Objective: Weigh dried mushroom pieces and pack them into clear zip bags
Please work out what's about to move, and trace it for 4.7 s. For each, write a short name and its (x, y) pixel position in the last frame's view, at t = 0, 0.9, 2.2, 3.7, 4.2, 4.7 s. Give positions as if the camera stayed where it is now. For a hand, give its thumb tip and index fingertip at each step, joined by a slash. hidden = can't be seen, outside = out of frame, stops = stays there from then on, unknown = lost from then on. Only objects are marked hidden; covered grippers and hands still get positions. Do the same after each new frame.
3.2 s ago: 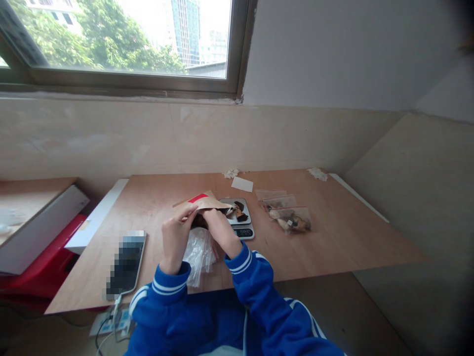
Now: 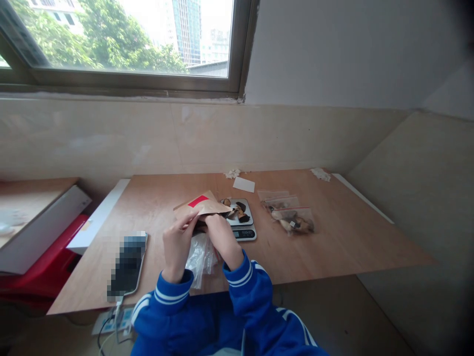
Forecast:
brown paper pouch: (201, 208) (204, 207) (205, 207) (200, 209) (200, 197) (191, 192)
left hand: (198, 217)/(198, 213) (194, 209)/(194, 206) (194, 209)/(194, 207) (197, 218)/(198, 214) (191, 190)/(191, 189) (170, 185)/(171, 181)

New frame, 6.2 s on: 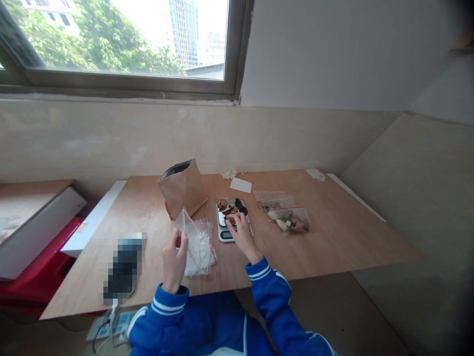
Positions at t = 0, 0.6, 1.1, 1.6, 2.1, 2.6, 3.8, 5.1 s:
empty clear zip bag: (192, 240) (191, 243) (193, 244) (195, 245) (195, 247) (196, 248) (202, 242) (203, 231)
small dark mushroom piece: hidden hidden (229, 214) (265, 224) (263, 227) stops
tan mushroom slice: hidden hidden hidden (233, 232) (232, 231) (232, 215) hidden hidden
left hand: (185, 234)/(184, 246) (185, 237)/(184, 249) (186, 238)/(185, 250) (190, 237)/(188, 249) (188, 238)/(184, 251) (189, 238)/(185, 252) (194, 238)/(194, 251) (197, 213)/(199, 220)
right hand: (228, 221)/(226, 219) (228, 221)/(226, 217) (222, 217)/(223, 211) (261, 223)/(261, 221) (236, 231)/(233, 230) (213, 229)/(211, 225) (217, 233)/(218, 238) (259, 230)/(256, 225)

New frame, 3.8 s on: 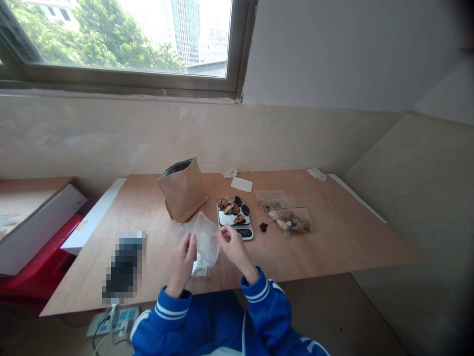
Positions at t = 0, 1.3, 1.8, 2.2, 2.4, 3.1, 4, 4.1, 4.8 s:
empty clear zip bag: (202, 241) (205, 229) (198, 230) (194, 233) (194, 234) (192, 241) (196, 236) stops
small dark mushroom piece: (263, 226) (260, 226) (229, 212) hidden hidden hidden hidden hidden hidden
left hand: (194, 237)/(194, 250) (198, 212)/(200, 219) (191, 213)/(195, 214) (183, 214)/(187, 214) (180, 215)/(185, 214) (187, 222)/(184, 232) stops
right hand: (217, 232)/(218, 237) (259, 229)/(257, 225) (232, 214)/(227, 213) (227, 217)/(222, 216) (214, 216)/(210, 213) (212, 214)/(210, 215) (215, 284)/(210, 286) (215, 280)/(210, 283) (218, 273)/(213, 278)

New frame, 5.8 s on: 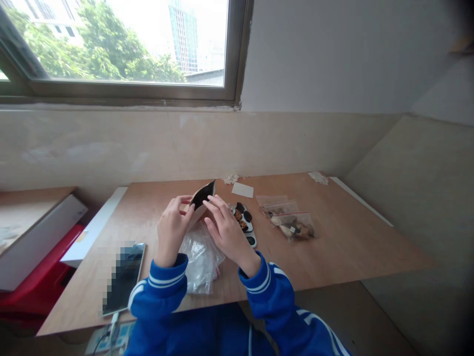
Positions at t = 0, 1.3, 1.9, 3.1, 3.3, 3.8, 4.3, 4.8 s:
brown paper pouch: (199, 203) (198, 213) (200, 213) (186, 199) stops
long dark mushroom piece: hidden hidden hidden (233, 228) (232, 228) (229, 233) (251, 261) (257, 275)
left hand: (192, 204)/(190, 200) (187, 225)/(187, 223) (183, 213)/(181, 211) (234, 231)/(236, 227) (232, 229)/(234, 229) (228, 234)/(230, 234) (252, 262)/(252, 263) (258, 277)/(260, 279)
right hand: (208, 222)/(202, 205) (195, 227)/(195, 231) (255, 221)/(261, 222) (261, 226)/(265, 228) (268, 222)/(267, 220) (247, 221)/(245, 214) (249, 215)/(246, 209) (248, 200)/(248, 200)

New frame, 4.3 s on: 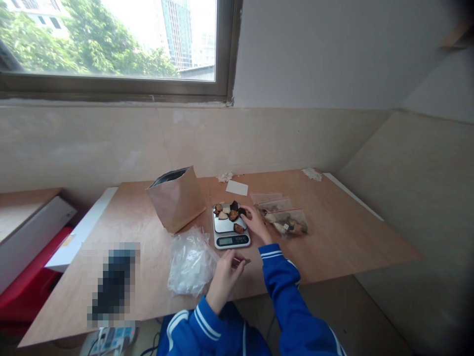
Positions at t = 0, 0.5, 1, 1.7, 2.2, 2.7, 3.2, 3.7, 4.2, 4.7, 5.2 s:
long dark mushroom piece: (244, 260) (250, 274) (258, 266) (268, 254) stops
black mushroom chunk: (238, 227) (238, 227) (238, 227) hidden hidden (264, 231) (263, 230) (238, 221) hidden hidden hidden
round mushroom slice: (244, 215) (244, 215) (244, 215) (244, 215) (244, 215) (244, 215) (244, 215) (248, 215) (250, 215) (237, 207) (233, 208)
left hand: (245, 261)/(245, 262) (250, 276)/(253, 278) (255, 273)/(261, 272) (266, 264)/(272, 261) (261, 270)/(266, 263) (244, 267)/(252, 266) (215, 255)/(208, 257) (210, 256)/(208, 258) (215, 253)/(206, 258) (208, 253)/(206, 255) (206, 253)/(206, 253)
right hand: (243, 214)/(240, 207) (242, 198)/(241, 198) (247, 232)/(242, 226) (260, 223)/(255, 220) (242, 219)/(236, 217) (262, 231)/(260, 223) (271, 236)/(265, 223) (243, 218)/(239, 212) (252, 218)/(248, 217) (238, 207)/(237, 201) (241, 206)/(239, 202)

